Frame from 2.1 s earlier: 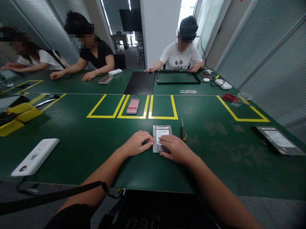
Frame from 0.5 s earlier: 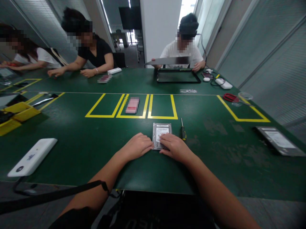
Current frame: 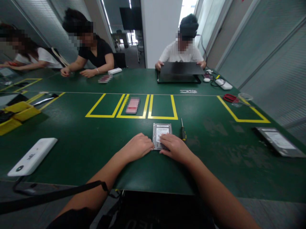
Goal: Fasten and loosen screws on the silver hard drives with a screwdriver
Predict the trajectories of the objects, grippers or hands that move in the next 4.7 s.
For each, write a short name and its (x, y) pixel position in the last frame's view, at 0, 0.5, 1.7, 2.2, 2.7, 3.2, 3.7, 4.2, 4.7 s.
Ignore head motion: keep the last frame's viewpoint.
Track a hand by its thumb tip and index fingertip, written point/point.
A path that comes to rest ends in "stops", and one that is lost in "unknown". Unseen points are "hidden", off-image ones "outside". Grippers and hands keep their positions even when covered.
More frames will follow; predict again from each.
right hand: (161, 151)/(159, 141) (161, 151)/(158, 141) (161, 151)/(159, 141) (161, 151)/(159, 141) (161, 151)/(159, 141) (161, 151)/(159, 141) (161, 151)/(159, 141) (161, 152)/(158, 140) (172, 136)/(172, 133)

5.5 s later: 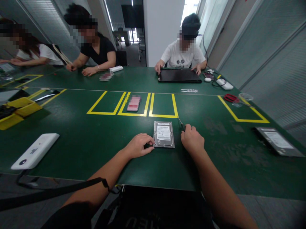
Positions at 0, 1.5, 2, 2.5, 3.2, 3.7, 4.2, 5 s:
black and yellow screwdriver: (183, 128) (158, 126) (158, 129) (158, 131) (158, 132) (157, 132) (155, 132) (154, 132)
right hand: (184, 131)/(186, 129) (152, 127)/(155, 126) (154, 132)/(155, 129) (160, 133)/(154, 129) (158, 130)/(155, 129) (157, 130)/(154, 129) (153, 129)/(152, 125) (154, 129)/(153, 126)

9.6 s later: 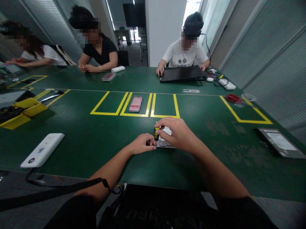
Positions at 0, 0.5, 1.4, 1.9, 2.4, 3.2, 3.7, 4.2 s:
black and yellow screwdriver: (157, 134) (157, 134) (158, 134) (157, 135) (159, 135) (160, 134) (159, 132) (194, 124)
right hand: (157, 131)/(156, 130) (157, 132)/(154, 131) (156, 131)/(155, 130) (156, 133)/(154, 131) (157, 132)/(155, 129) (157, 132)/(157, 129) (157, 136)/(153, 129) (189, 126)/(188, 119)

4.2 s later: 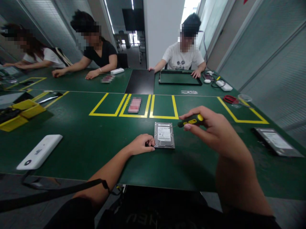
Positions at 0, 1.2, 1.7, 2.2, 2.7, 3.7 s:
black and yellow screwdriver: (190, 121) (207, 129) (203, 132) stops
left hand: (154, 150)/(153, 147) (175, 152)/(174, 137) (172, 152)/(173, 140) (171, 154)/(173, 140) (170, 152)/(172, 140) (170, 151)/(172, 139)
right hand: (186, 125)/(185, 118) (213, 138)/(202, 133) (214, 140)/(209, 131) (241, 133)/(238, 131) (247, 133)/(244, 129) (257, 141)/(254, 140)

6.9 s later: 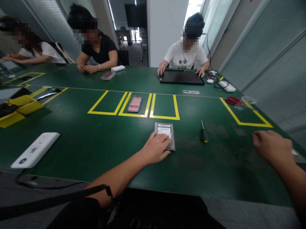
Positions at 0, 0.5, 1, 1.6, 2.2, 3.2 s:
left hand: (170, 153)/(172, 141) (173, 152)/(173, 138) (170, 144)/(172, 138) (173, 145)/(174, 144) (171, 145)/(173, 144) (176, 147)/(173, 147)
right hand: (252, 138)/(254, 137) (205, 121)/(201, 122) (178, 140)/(177, 142) (175, 143)/(175, 146) (174, 143)/(174, 146) (197, 131)/(198, 131)

